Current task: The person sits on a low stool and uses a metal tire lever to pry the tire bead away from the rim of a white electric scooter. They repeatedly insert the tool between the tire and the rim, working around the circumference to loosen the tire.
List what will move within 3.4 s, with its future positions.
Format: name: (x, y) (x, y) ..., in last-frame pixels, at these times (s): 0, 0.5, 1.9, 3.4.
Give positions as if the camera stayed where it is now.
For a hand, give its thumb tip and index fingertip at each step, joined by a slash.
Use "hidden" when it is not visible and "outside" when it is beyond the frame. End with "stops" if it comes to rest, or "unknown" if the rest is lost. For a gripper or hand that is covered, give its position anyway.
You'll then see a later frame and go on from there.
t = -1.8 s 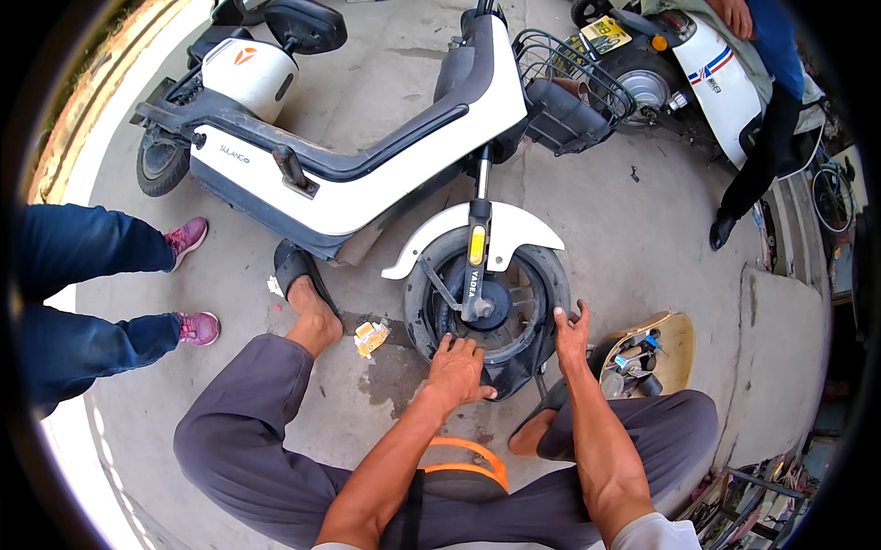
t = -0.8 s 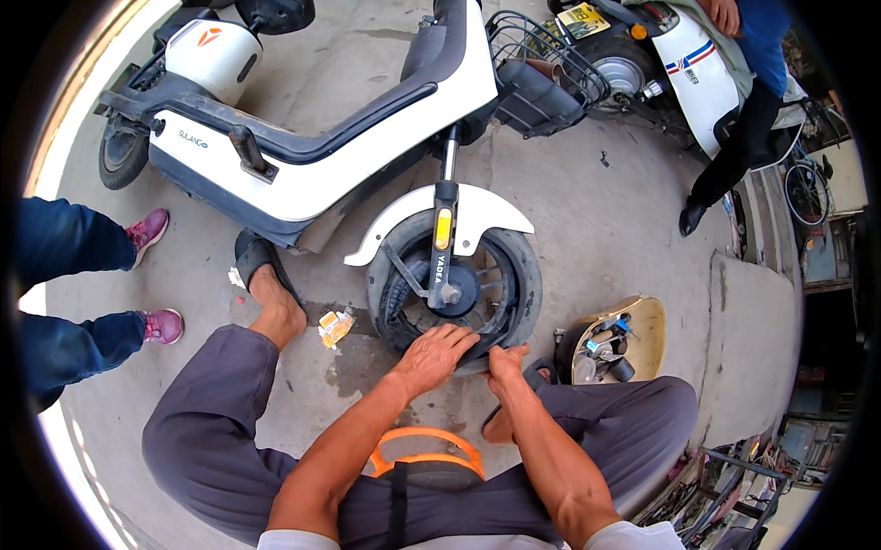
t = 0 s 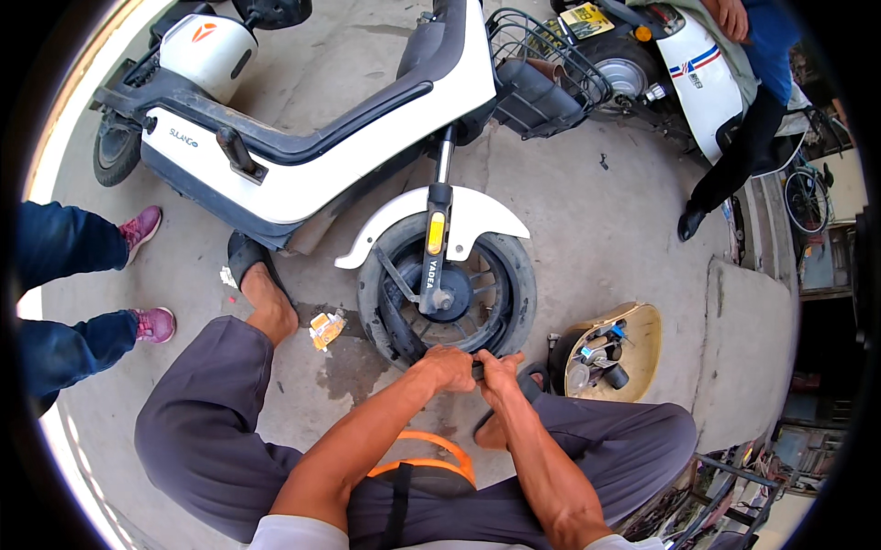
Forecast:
left hand: (465, 381)/(460, 371) (499, 352)/(491, 338) (471, 360)/(463, 314) (488, 341)/(486, 334)
right hand: (478, 355)/(514, 350) (470, 349)/(496, 344) (488, 327)/(533, 303) (483, 336)/(522, 321)

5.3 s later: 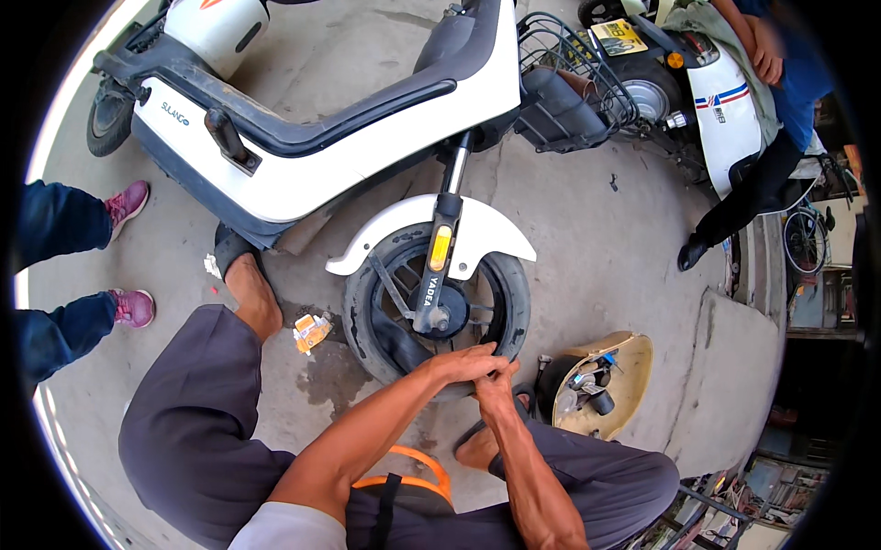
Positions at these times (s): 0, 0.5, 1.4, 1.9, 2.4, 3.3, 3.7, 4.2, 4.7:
scooter front wheel with black tire: (438, 308) (437, 305) (442, 286) (415, 301) (439, 305) (433, 309) (432, 306) (438, 306) (439, 306)
left hand: (507, 368)/(489, 348) (483, 355)/(479, 336) (448, 366)/(446, 325) (442, 373)/(442, 344) (466, 368)/(473, 341) (494, 371)/(482, 368) (474, 382)/(474, 353) (447, 398)/(452, 358) (444, 395)/(453, 375)
right hand: (470, 364)/(507, 353) (470, 375)/(484, 366) (482, 317)/(500, 312) (468, 346)/(510, 325) (487, 349)/(530, 330) (469, 394)/(496, 367) (493, 362)/(514, 343) (471, 355)/(523, 342) (476, 362)/(521, 350)

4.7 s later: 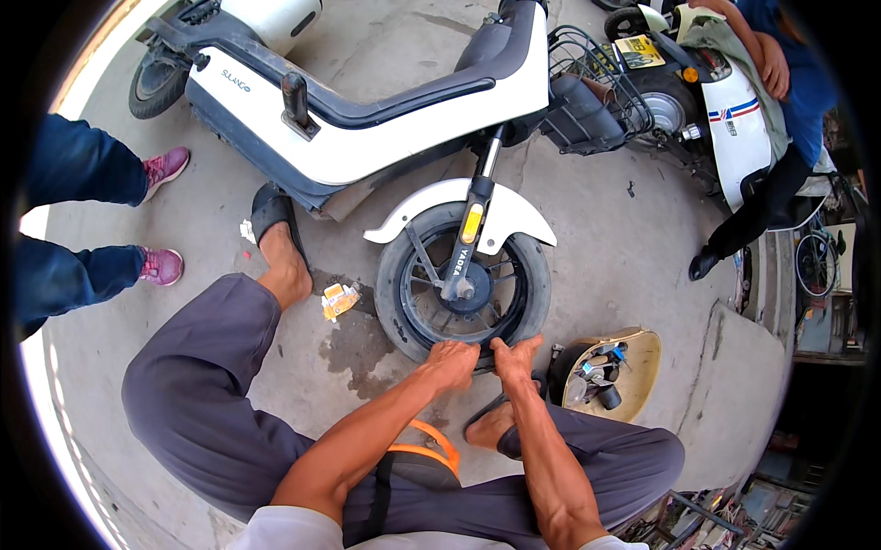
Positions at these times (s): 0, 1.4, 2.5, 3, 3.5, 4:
left hand: (461, 371)/(470, 354) (412, 326)/(405, 307) (407, 307)/(396, 304) (430, 329)/(428, 323) (447, 334)/(445, 335) (446, 331)/(448, 330)
right hand: (493, 344)/(536, 337) (490, 335)/(495, 305) (518, 324)/(528, 325) (510, 330)/(499, 330) (522, 331)/(505, 324) (525, 331)/(507, 324)

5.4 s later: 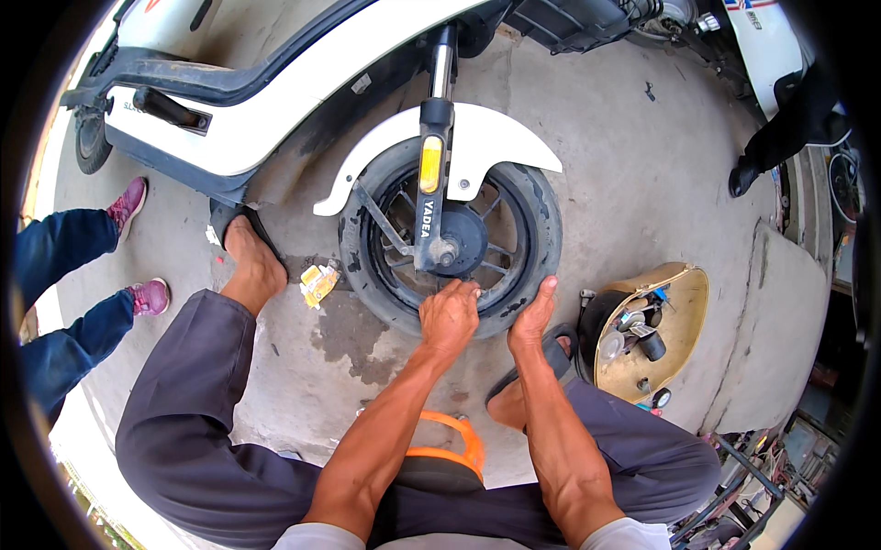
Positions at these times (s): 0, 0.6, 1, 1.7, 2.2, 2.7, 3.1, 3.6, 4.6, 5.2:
left hand: (474, 291)/(474, 288) (463, 302)/(467, 298) (467, 302)/(471, 299) (388, 271)/(355, 273) (384, 258)/(350, 254) (446, 348)/(444, 315) (465, 333)/(459, 317) (460, 300)/(456, 297) (457, 302)/(455, 301) (441, 312)/(433, 295)
right hand: (556, 278)/(531, 268) (555, 305)/(531, 288) (562, 302)/(543, 292) (554, 289)/(537, 279) (543, 292)/(536, 284) (510, 272)/(568, 266) (495, 306)/(538, 303) (492, 314)/(531, 309) (493, 310)/(528, 304) (495, 308)/(513, 299)

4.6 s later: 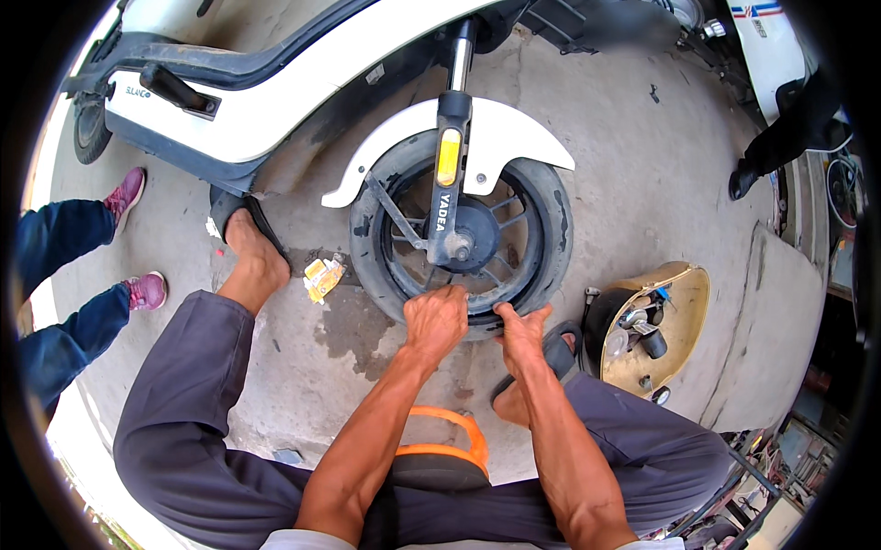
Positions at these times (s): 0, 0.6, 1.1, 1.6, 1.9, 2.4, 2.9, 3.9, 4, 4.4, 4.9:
metal tire lever: hidden hidden hidden hidden (522, 334) (596, 406) (503, 328) (446, 366) (450, 366) (428, 338) (504, 312)
left hand: (464, 297)/(461, 296) (447, 307)/(440, 289) (406, 276)/(395, 266) (408, 276)/(368, 275) (408, 278)/(365, 272) (432, 274)/(392, 283) (427, 287)/(390, 293) (422, 293)/(389, 286) (431, 296)/(404, 290) (392, 258)/(375, 253) (378, 238)/(366, 237)
right hand: (499, 305)/(532, 300) (501, 303)/(517, 295) (552, 307)/(537, 299) (529, 310)/(545, 301) (521, 318)/(520, 310) (548, 454)/(550, 441) (525, 352)/(522, 336) (438, 383)/(453, 349) (442, 380)/(457, 348) (420, 351)/(427, 328) (519, 320)/(524, 318)

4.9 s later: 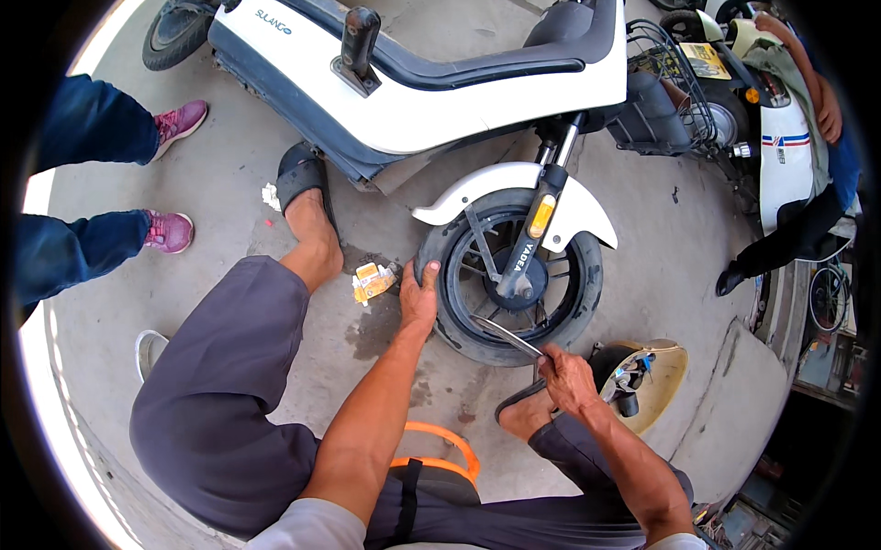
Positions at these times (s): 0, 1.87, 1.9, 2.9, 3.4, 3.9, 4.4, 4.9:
metal tire lever: (529, 349) (518, 381) (517, 382) (453, 376) (547, 341) (562, 320) (515, 382) (489, 386)
left hand: (435, 260)/(415, 256) (436, 260)/(412, 253) (438, 259)/(413, 251) (440, 270)/(422, 276) (444, 250)/(431, 261) (444, 253)/(432, 261) (452, 249)/(432, 254) (461, 235)/(430, 233)
right hand: (542, 358)/(543, 358) (518, 410)/(524, 377) (514, 413)/(521, 380) (444, 389)/(459, 360) (554, 349)/(560, 351) (546, 329)/(556, 329) (519, 408)/(522, 375) (486, 400)/(493, 370)

